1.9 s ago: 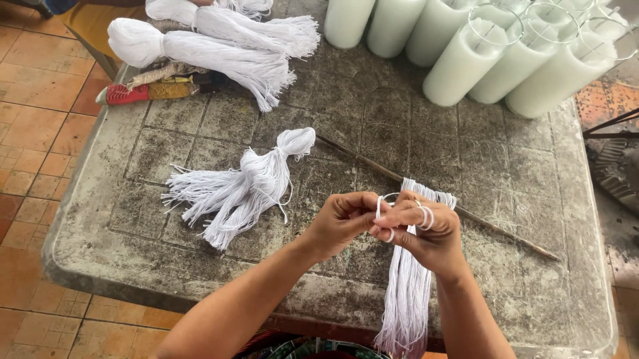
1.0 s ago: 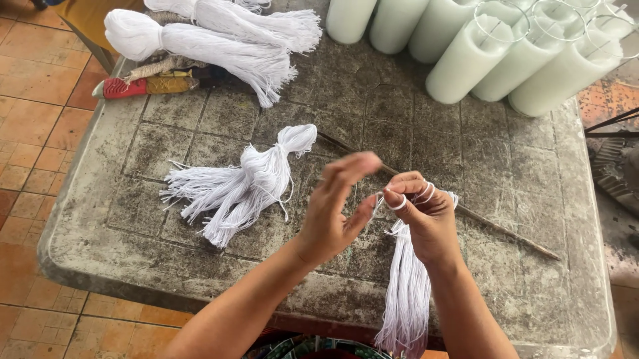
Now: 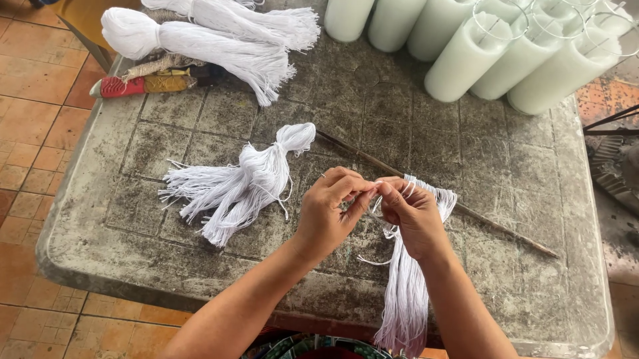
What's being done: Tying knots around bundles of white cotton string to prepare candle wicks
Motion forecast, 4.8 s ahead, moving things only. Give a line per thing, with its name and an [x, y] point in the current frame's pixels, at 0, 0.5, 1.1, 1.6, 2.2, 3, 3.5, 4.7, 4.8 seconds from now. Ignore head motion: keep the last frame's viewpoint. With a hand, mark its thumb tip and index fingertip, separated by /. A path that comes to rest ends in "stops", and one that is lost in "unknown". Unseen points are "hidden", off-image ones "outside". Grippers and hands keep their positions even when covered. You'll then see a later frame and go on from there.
loose tied bundle of white string: [248, 178] [248, 178] [248, 178] [248, 178] [248, 178] [248, 178] [248, 178] [280, 190] [279, 190]
looped white wick strands: [387, 191] [382, 190] [381, 196] [394, 205] [398, 198] [406, 198] [411, 199] [406, 189] [404, 189]
left hand: [373, 189]/[372, 188] [359, 176]/[358, 183] [365, 194]/[359, 198] [376, 204]/[370, 209] [384, 196]/[359, 148] [386, 202]/[380, 221] [385, 204]/[381, 226] [344, 191]/[349, 174] [344, 190]/[348, 173]
right hand: [383, 186]/[378, 197] [382, 185]/[376, 196] [368, 200]/[368, 191] [380, 197]/[381, 194] [427, 182]/[388, 160] [430, 177]/[392, 161] [462, 166]/[432, 146] [374, 194]/[376, 181] [372, 195]/[374, 180]

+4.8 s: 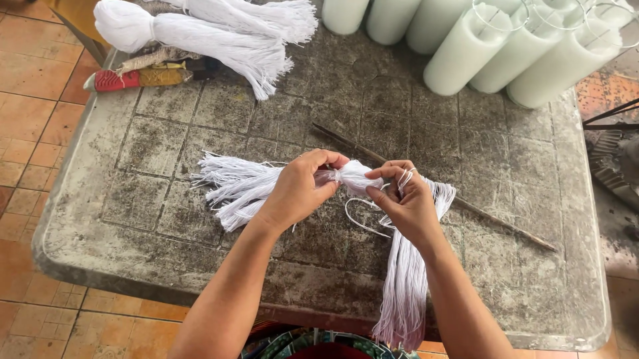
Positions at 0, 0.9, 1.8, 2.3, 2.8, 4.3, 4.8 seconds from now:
loose tied bundle of white string: [275, 184] [265, 184] [255, 177] stops
looped white wick strands: [401, 183] [402, 182] [405, 186] [404, 195] [342, 207] [338, 224] [379, 200]
left hand: [340, 185]/[344, 167] [319, 180]/[330, 171] [369, 204]/[393, 184] [291, 220]/[293, 213] [321, 223]/[315, 217] [318, 238]/[309, 241] [372, 205]/[363, 203]
right hand: [369, 190]/[371, 175] [382, 181]/[389, 182] [413, 169]/[415, 166] [415, 174]/[419, 167] [338, 217]/[342, 204] [327, 250]/[326, 233] [353, 215]/[361, 203]

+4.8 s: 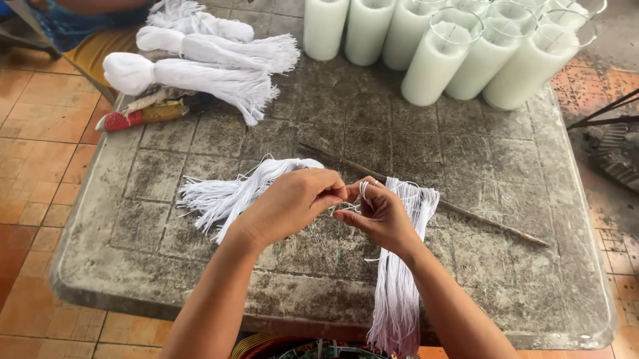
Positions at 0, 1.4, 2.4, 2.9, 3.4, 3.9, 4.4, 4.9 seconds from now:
looped white wick strands: [353, 199] [369, 162] [346, 201] [375, 172] [366, 190] [365, 204] [369, 195] [379, 197]
left hand: [344, 203]/[335, 202] [335, 171]/[344, 183] [318, 156]/[316, 159] [360, 184]/[363, 185] [357, 181]/[358, 185] [356, 183]/[350, 189] [362, 191]/[366, 192] [371, 203]/[371, 202]
right hand: [334, 216]/[341, 205] [393, 157]/[397, 158] [415, 159]/[392, 156] [368, 169]/[368, 163] [351, 202]/[351, 183] [368, 175]/[365, 180] [371, 184]/[370, 177] [374, 209]/[371, 202]

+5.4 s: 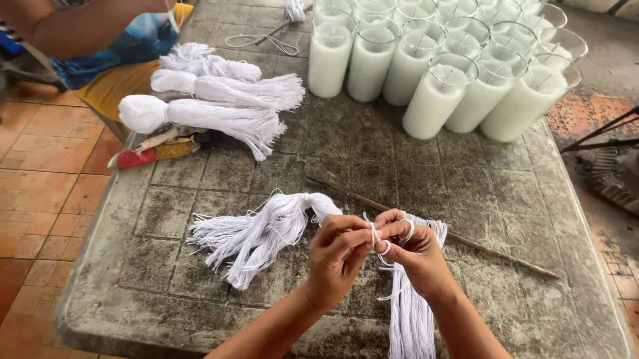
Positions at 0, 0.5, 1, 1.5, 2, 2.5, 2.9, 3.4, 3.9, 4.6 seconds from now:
looped white wick strands: [384, 237] [392, 239] [414, 226] [384, 231] [374, 231] [377, 231] [378, 231] [381, 240] [392, 233] [407, 232]
left hand: [370, 242]/[374, 236] [378, 233]/[378, 196] [400, 251]/[383, 217] [382, 239]/[372, 228] [365, 224]/[369, 223] [371, 224]/[371, 224] [357, 206]/[359, 216] [372, 228]/[371, 236] [381, 231]/[379, 237] [406, 248]/[370, 203]
right hand: [379, 247]/[377, 239] [378, 245]/[382, 238] [403, 226]/[400, 220] [379, 228]/[378, 226] [377, 225]/[374, 232] [382, 220]/[375, 228] [382, 221]/[377, 230] [371, 231]/[376, 225] [388, 224]/[386, 220] [433, 207]/[411, 180]

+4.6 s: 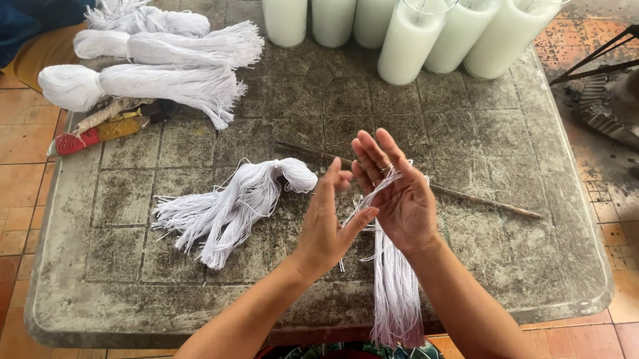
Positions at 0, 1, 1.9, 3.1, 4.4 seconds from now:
loose tied bundle of white string: [233, 203] [213, 204] [211, 211] [234, 198] [234, 198]
looped white wick strands: [377, 189] [444, 182] [317, 177] [379, 177] [325, 212]
left hand: [376, 207]/[337, 161] [273, 163]/[273, 162] [281, 183]/[279, 183] [323, 205]/[335, 183] [282, 232]/[273, 242]
right hand: [404, 159]/[379, 131] [542, 135]/[557, 140] [286, 190]/[290, 183] [412, 148]/[419, 147] [338, 212]/[345, 203]

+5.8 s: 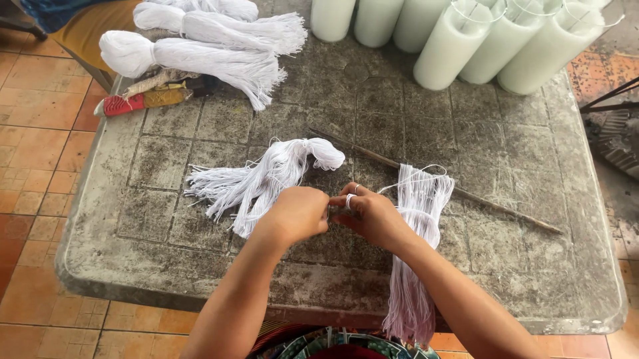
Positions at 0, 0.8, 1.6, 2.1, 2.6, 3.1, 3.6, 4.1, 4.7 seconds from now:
looped white wick strands: [348, 201] [400, 150] [384, 180] [396, 190] [380, 189] [395, 190] [371, 194] [381, 183] [375, 184]
left hand: [327, 223]/[314, 224] [314, 160]/[327, 162] [369, 184]/[367, 183] [391, 220]/[394, 222] [360, 183]/[357, 185] [394, 217]/[396, 222] [375, 189]/[377, 182] [371, 186]/[367, 186] [369, 185]/[370, 181]
right hand: [336, 220]/[336, 208] [441, 146]/[443, 150] [367, 190]/[369, 187] [383, 177]/[381, 175] [368, 202]/[371, 166] [379, 182]/[376, 178] [374, 194]/[375, 187] [372, 187]/[377, 182] [383, 182]/[375, 190]

